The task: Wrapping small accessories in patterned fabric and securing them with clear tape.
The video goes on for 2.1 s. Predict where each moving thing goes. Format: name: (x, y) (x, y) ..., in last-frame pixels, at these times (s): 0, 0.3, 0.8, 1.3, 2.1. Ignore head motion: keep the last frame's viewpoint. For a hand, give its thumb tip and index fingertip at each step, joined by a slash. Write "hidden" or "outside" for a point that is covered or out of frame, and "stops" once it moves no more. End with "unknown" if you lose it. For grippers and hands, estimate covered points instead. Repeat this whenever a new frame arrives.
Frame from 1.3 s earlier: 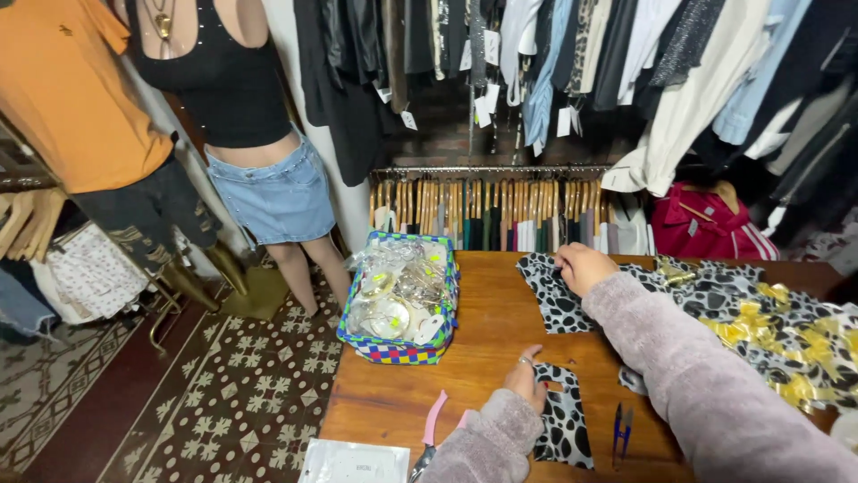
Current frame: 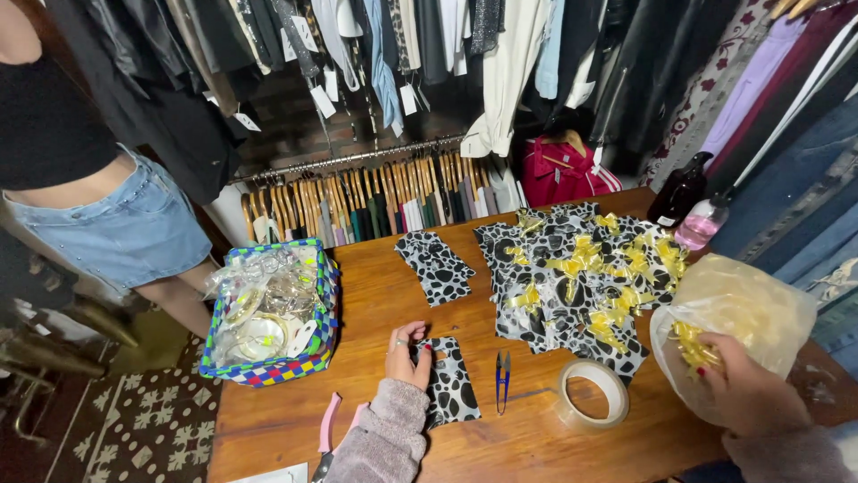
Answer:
yellow ribbon bow: (693, 346) (618, 338) (464, 341) stops
roll of clear tape: (591, 394) (591, 394) (591, 394) (547, 395) (504, 446)
left hand: (421, 347)/(422, 323) (419, 341)/(419, 320) (414, 337)/(410, 317) (496, 373)/(502, 349) (492, 402)/(492, 399)
right hand: (708, 371)/(703, 342) (636, 353)/(634, 335) (540, 369)/(545, 340) (573, 433)/(565, 407) outside/(512, 467)

